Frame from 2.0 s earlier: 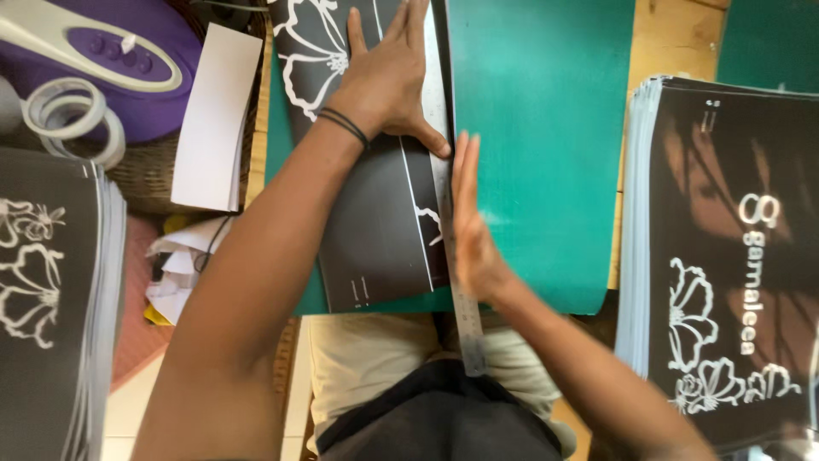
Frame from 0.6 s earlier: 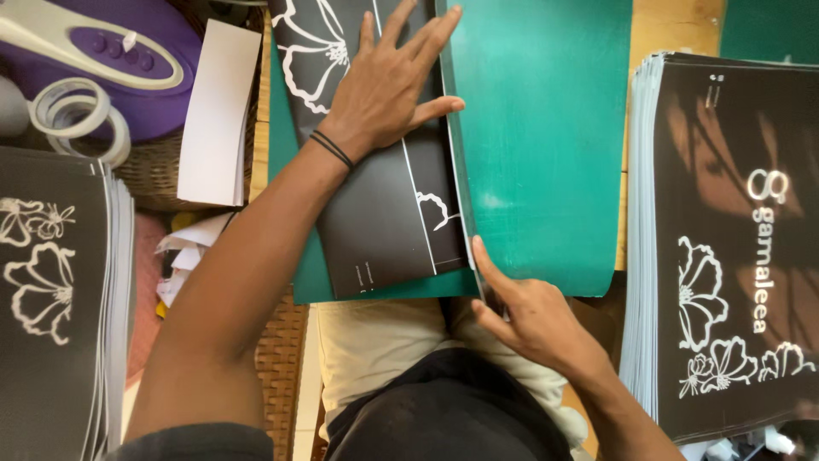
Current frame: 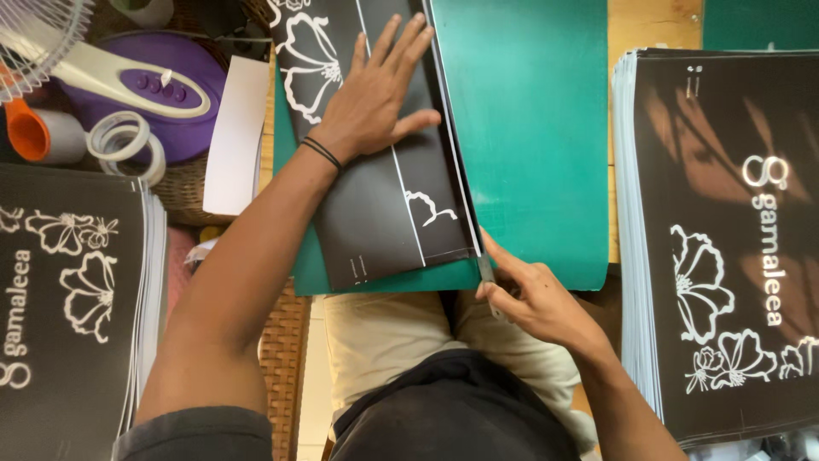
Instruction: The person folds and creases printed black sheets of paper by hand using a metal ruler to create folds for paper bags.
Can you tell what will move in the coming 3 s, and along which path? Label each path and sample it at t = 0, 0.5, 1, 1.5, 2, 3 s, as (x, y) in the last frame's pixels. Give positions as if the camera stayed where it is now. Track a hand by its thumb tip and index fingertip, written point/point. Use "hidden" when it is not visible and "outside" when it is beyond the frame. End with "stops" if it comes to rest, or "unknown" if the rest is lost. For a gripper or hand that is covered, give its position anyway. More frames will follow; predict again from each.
metal ruler: (458, 166) (454, 158) (439, 151) (439, 161) (434, 171) (440, 168)
left hand: (442, 128)/(426, 29) (457, 137)/(435, 31) (442, 136)/outside (443, 154)/(405, 15) (432, 158)/(403, 13) (431, 152)/(390, 6)
right hand: (484, 290)/(478, 222) (483, 293)/(476, 221) (459, 289)/(465, 223) (471, 208)/(477, 185) (445, 147)/(457, 108) (410, 32)/(421, 24)

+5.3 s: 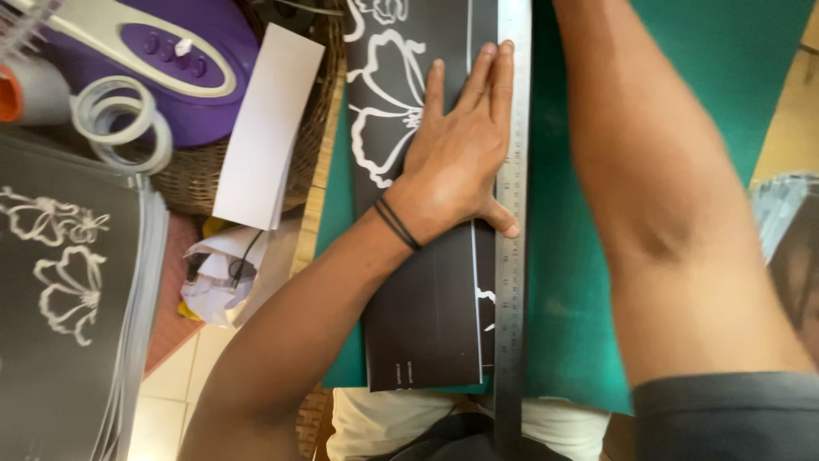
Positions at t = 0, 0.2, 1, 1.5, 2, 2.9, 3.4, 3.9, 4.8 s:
metal ruler: (512, 192) (521, 194) (514, 195) (516, 241) (534, 242) (582, 244) stops
folded black printed paper bag: (429, 179) (441, 177) (444, 182) (447, 223) (449, 219) (455, 207) outside outside hidden
left hand: (510, 241)/(504, 52) (516, 243)/(511, 57) (510, 234)/(508, 52) (516, 222)/(507, 100) unknown

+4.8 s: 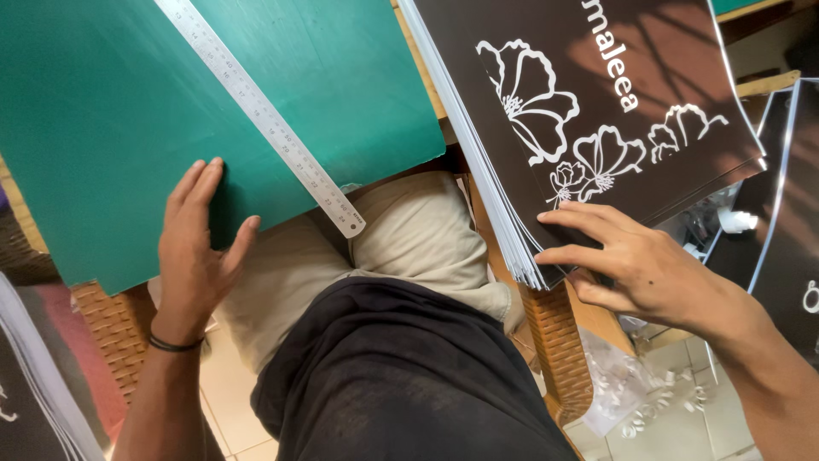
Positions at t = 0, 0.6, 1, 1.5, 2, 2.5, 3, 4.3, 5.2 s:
metal ruler: (253, 105) (253, 105) (253, 105) (253, 105) (108, 20) outside stops
pair of black printed paper sheets: (601, 90) (591, 78) (663, 112) (195, 177) (139, 303) (101, 288) (155, 216) (100, 266) (61, 59)
left hand: (254, 219)/(216, 163) (245, 216)/(204, 162) (272, 229)/(230, 127) (0, 314)/(9, 288) outside outside outside outside outside
right hand: (573, 288)/(537, 256) (575, 226)/(575, 192) (658, 132)/(675, 127) (225, 304)/(149, 325) (284, 119)/(249, 86) (342, 211)/(357, 205) (373, 2)/(370, 6) (276, 287)/(296, 333) outside

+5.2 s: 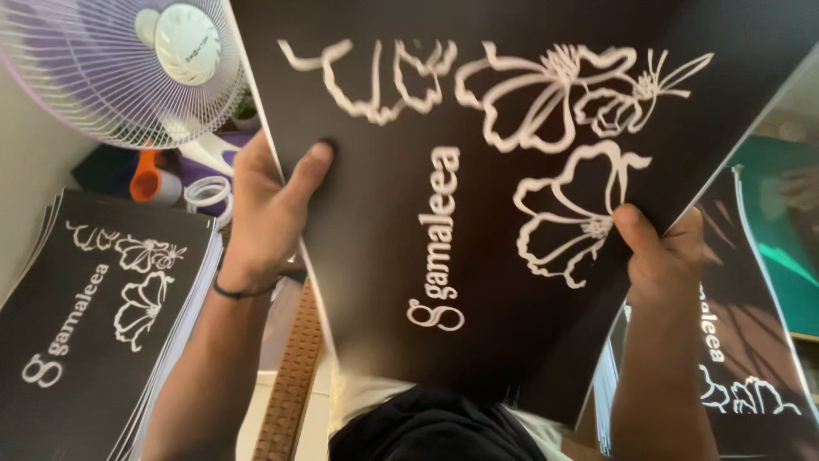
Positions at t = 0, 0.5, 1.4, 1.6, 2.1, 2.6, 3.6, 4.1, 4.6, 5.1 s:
pair of black printed paper sheets: (467, 205) (491, 243) (504, 262) (504, 272) (521, 259) (513, 264) (519, 250) (482, 229) (428, 284) (424, 271)
left hand: (322, 142)/(318, 123) (308, 143)/(306, 119) (301, 127)/(337, 145) (317, 147)/(345, 148) (364, 162)/(359, 132) (353, 144)/(369, 139) (262, 134)/(288, 132) (189, 110)/(222, 126) (335, 143)/(332, 157) (340, 152)/(340, 161)
right hand: (613, 215)/(620, 186) (806, 210)/(813, 163) outside/(796, 218) outside/(803, 216) outside outside/(818, 192) outside/(789, 240) outside/(784, 174) (470, 136)/(475, 143) (470, 147)/(479, 140)

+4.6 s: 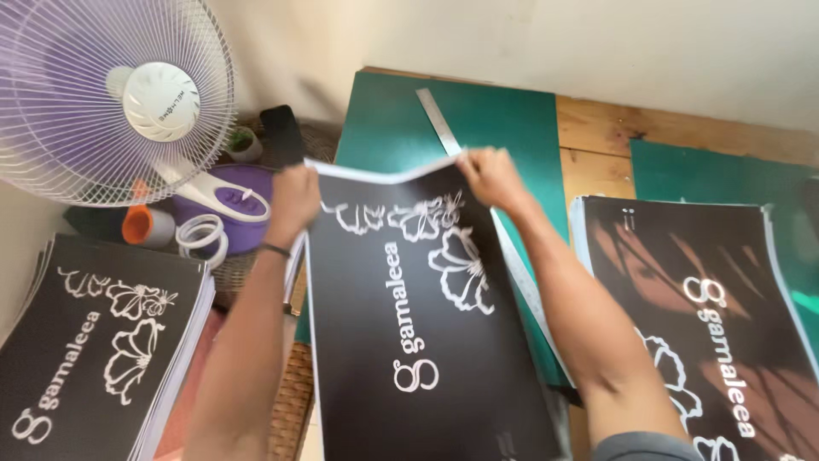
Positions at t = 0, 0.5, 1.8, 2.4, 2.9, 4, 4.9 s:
pair of black printed paper sheets: (420, 314) (415, 299) (427, 299) (431, 318) (421, 296) stops
white tape backing strip: hidden hidden hidden hidden hidden (336, 188) (543, 169)
left hand: (314, 164)/(312, 178) (320, 173)/(321, 181) (360, 209)/(343, 169) (362, 223)/(334, 190) (357, 221)/(338, 199) (364, 225)/(339, 208) (365, 224)/(340, 209)
right hand: (461, 153)/(467, 159) (462, 162)/(471, 152) (409, 195)/(413, 190) (480, 191)/(482, 192) (396, 230)/(376, 210) (331, 181)/(336, 177) (526, 206)/(530, 201)

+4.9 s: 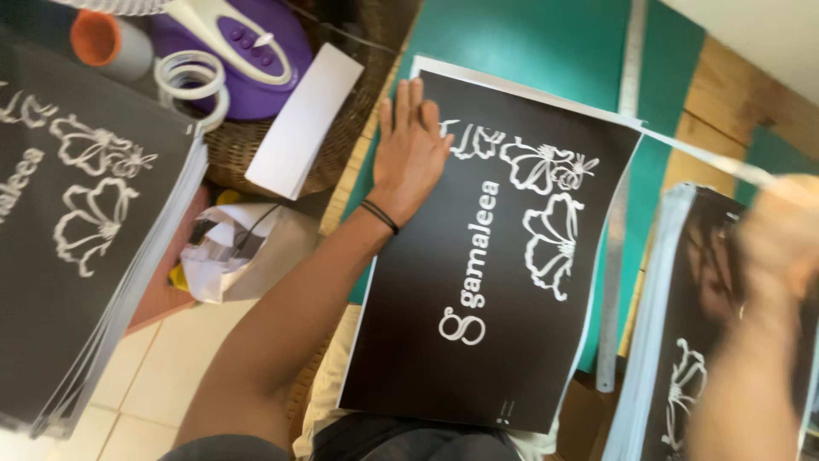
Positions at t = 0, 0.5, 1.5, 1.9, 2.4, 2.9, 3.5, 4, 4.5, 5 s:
pair of black printed paper sheets: (486, 243) (489, 262) (488, 263) (492, 258) (486, 254) (510, 256) (604, 408) outside outside outside
left hand: (450, 138)/(426, 107) (453, 143)/(429, 104) (451, 143)/(427, 89) (452, 139)/(427, 94) (451, 138)/(425, 91) (458, 87)/(446, 55) (509, 225)/(534, 187) (466, 345)/(486, 288) outside/(483, 360) unknown
right hand: (652, 190)/(661, 188) (773, 361)/(785, 359) (625, 154)/(633, 158) (606, 161)/(641, 136) (597, 148)/(618, 122) (697, 150)/(706, 134) outside outside outside outside

